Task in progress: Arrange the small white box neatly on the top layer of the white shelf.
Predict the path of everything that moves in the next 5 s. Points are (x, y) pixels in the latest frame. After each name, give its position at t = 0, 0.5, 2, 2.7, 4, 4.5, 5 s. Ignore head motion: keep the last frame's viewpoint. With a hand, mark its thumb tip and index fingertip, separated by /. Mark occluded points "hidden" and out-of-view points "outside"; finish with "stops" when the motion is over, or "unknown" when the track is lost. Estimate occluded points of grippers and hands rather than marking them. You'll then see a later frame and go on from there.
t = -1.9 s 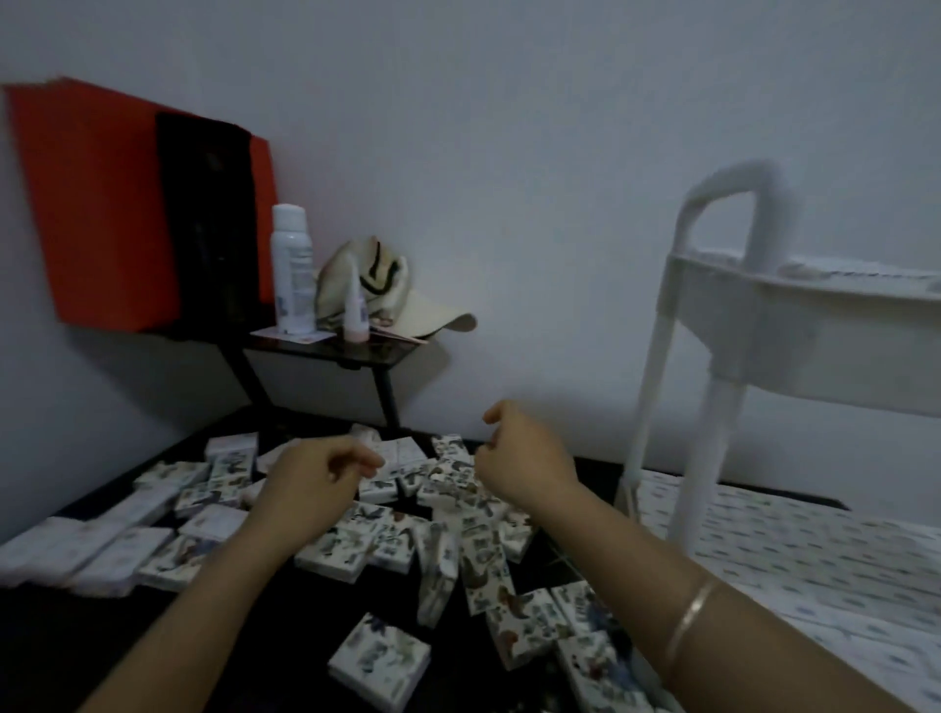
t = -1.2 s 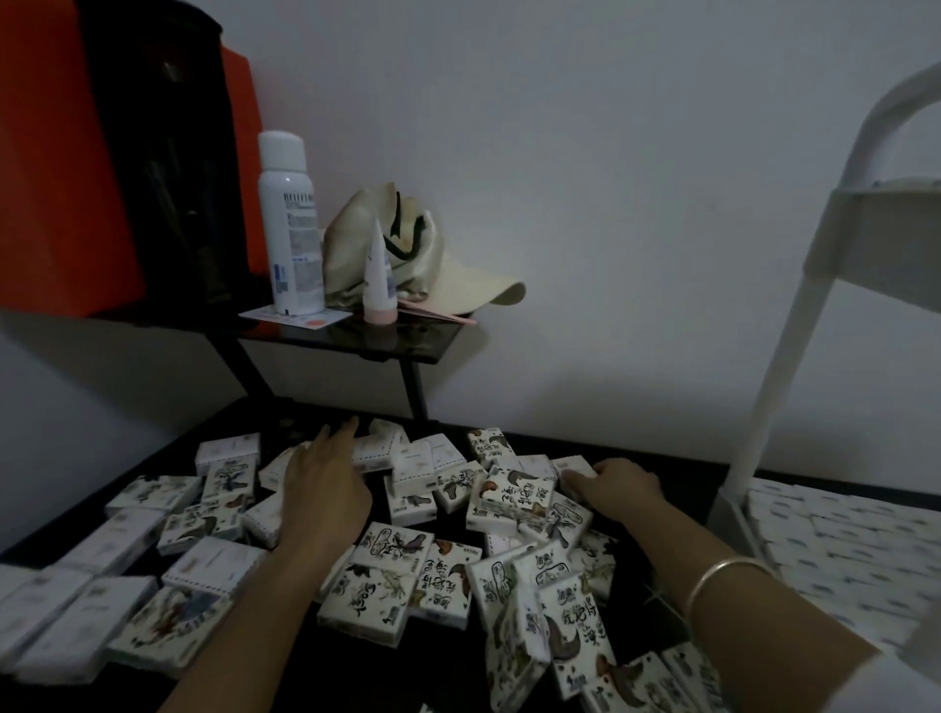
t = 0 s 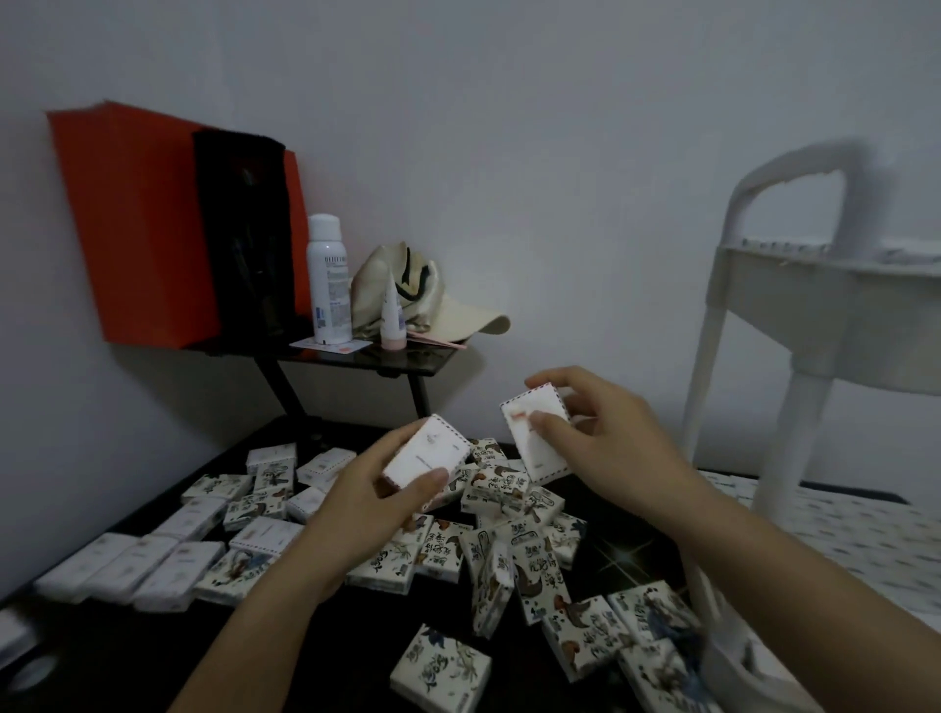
small white box with striped border: (538, 434) outside outside outside hidden hidden hidden
small white box with striped border: (428, 456) (647, 317) outside outside hidden hidden hidden
left hand: (443, 467)/(436, 414) (622, 319)/(641, 283) outside outside (381, 488)/(391, 478) (335, 493)/(308, 461) (339, 480)/(328, 475)
right hand: (532, 408)/(524, 375) outside outside outside (471, 475)/(450, 449) (429, 468)/(419, 441) (422, 461)/(421, 431)

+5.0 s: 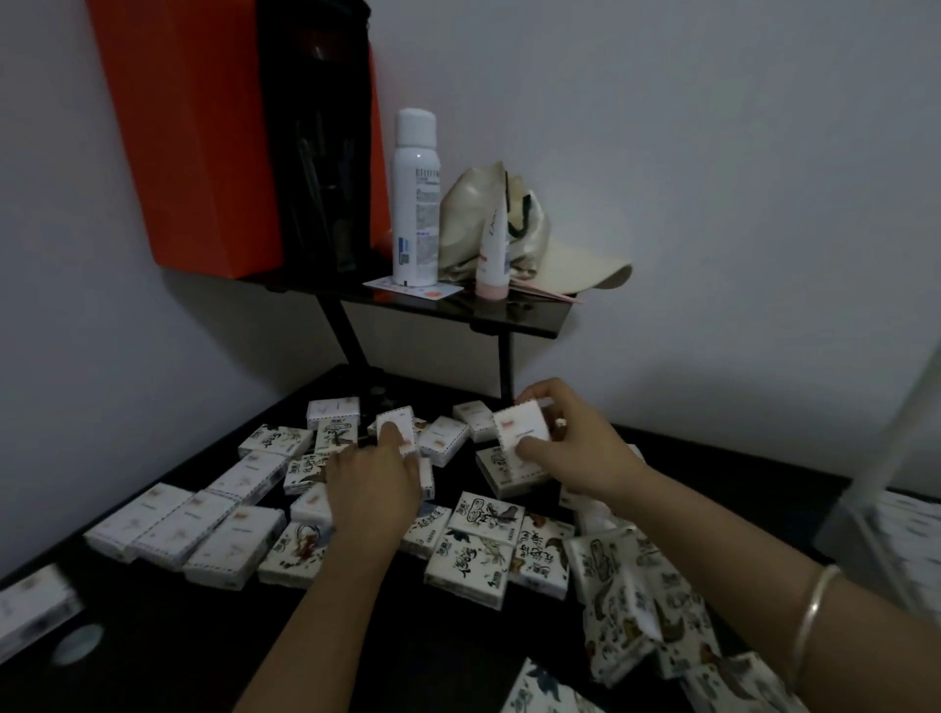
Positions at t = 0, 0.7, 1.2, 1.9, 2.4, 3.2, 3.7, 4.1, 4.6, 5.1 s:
small white box with striped border: (522, 434) (600, 457) outside hidden outside outside outside hidden hidden hidden
small white box with striped border: (397, 431) (475, 440) outside hidden outside outside outside outside hidden hidden
left hand: (409, 448)/(396, 440) (476, 458)/(463, 406) outside unknown
right hand: (516, 440)/(516, 404) (594, 444)/(581, 368) outside unknown

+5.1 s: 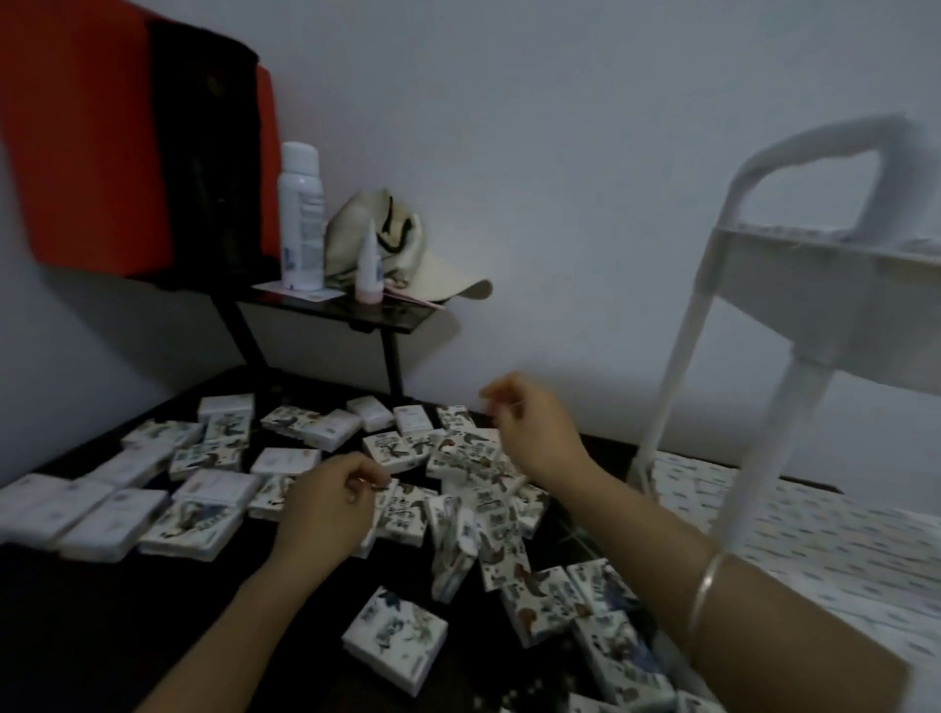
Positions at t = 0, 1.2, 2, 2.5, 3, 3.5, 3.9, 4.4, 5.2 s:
small white box with striped border: hidden (493, 403) (606, 369) outside outside outside outside outside outside
small white box with striped border: (285, 462) (300, 469) (468, 421) hidden outside outside outside outside outside
left hand: (361, 474)/(388, 478) (298, 461)/(307, 431) (473, 436)/(481, 380) outside outside outside outside outside outside/(911, 217)
right hand: (503, 406)/(484, 396) (480, 405)/(496, 394) (569, 384)/(602, 340) outside outside outside outside/(923, 241) outside outside

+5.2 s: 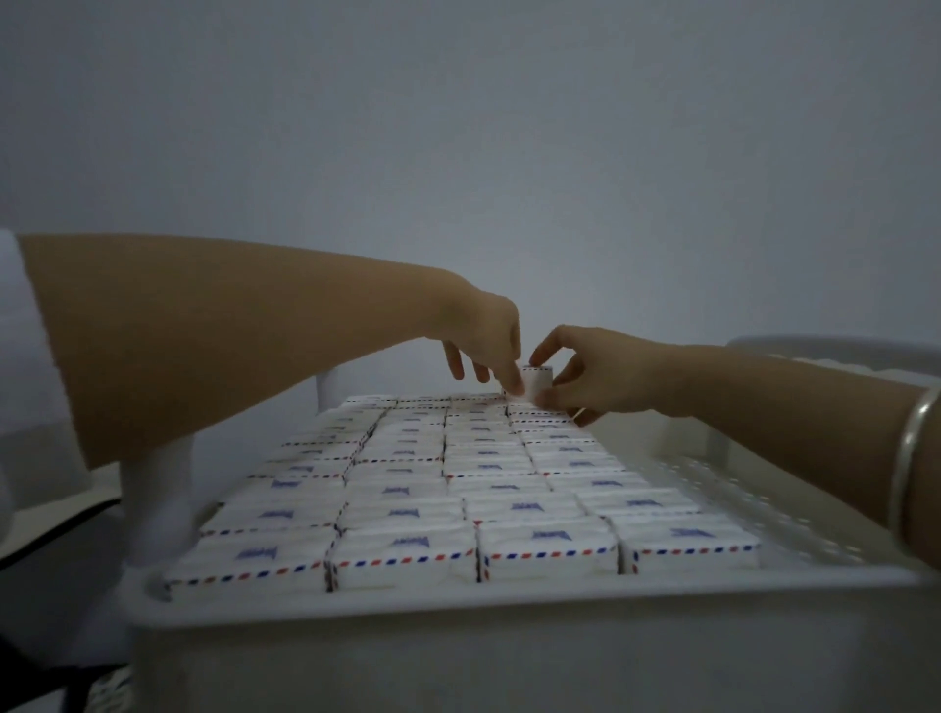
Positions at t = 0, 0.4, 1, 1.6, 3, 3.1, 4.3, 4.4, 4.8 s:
small white box with striped border: (532, 385) (530, 404) hidden hidden hidden hidden hidden hidden hidden
small white box with striped border: hidden hidden hidden outside hidden hidden (828, 515) (818, 525) (860, 570)
small white box with striped border: hidden hidden hidden outside outside outside (667, 355) (690, 372) (723, 443)
left hand: (526, 387)/(518, 360) (526, 300)/(524, 312) outside outside outside outside (682, 364)/(651, 311) (699, 376)/(690, 314) (732, 442)/(735, 428)
right hand: (531, 400)/(528, 358) (545, 386)/(527, 381) unknown

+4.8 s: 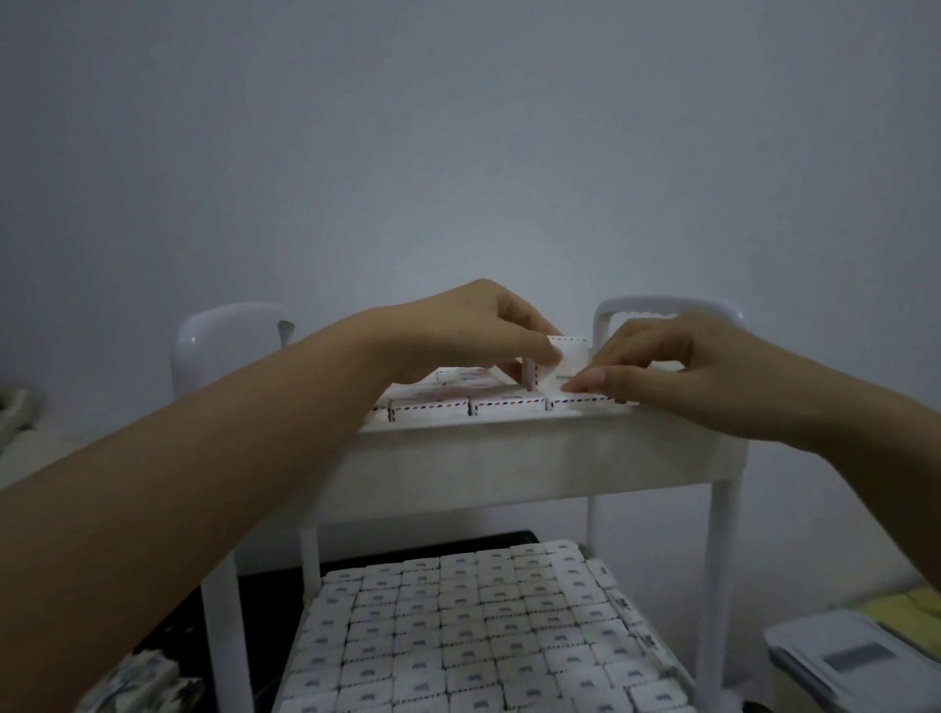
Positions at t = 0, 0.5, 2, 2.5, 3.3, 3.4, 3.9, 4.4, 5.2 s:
small white box with striped border: outside outside outside outside outside outside (379, 319) (559, 314) (548, 383)
small white box with striped border: hidden hidden hidden hidden hidden hidden (157, 354) (476, 288) (531, 345)
left hand: (555, 358)/(564, 352) (508, 343)/(526, 354) unknown
right hand: (592, 373)/(560, 387) (506, 367)/(506, 350) outside outside outside outside (373, 314)/(350, 228) (554, 313)/(538, 272) (540, 369)/(514, 381)

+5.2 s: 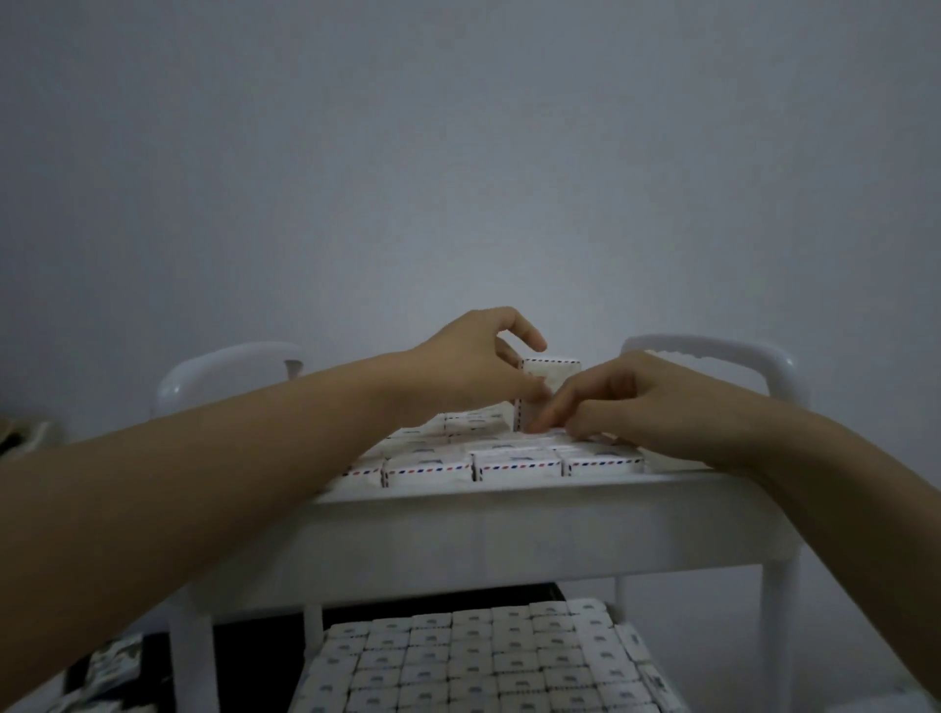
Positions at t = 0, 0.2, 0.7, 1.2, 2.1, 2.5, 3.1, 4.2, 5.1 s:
small white box with striped border: hidden hidden hidden hidden (50, 687) outside outside (511, 309) (525, 416)
small white box with striped border: hidden hidden hidden hidden hidden outside outside (414, 360) (534, 344)
left hand: (552, 386)/(546, 350) (538, 397)/(543, 368) (509, 385)/(551, 396) outside outside outside outside (366, 356)/(410, 307) (513, 333)/(532, 315)
right hand: (557, 419)/(527, 433) (557, 406)/(526, 426) (569, 348)/(548, 355) outside (50, 672)/(88, 636) outside/(19, 692) outside (514, 288)/(524, 255) (541, 413)/(528, 412)

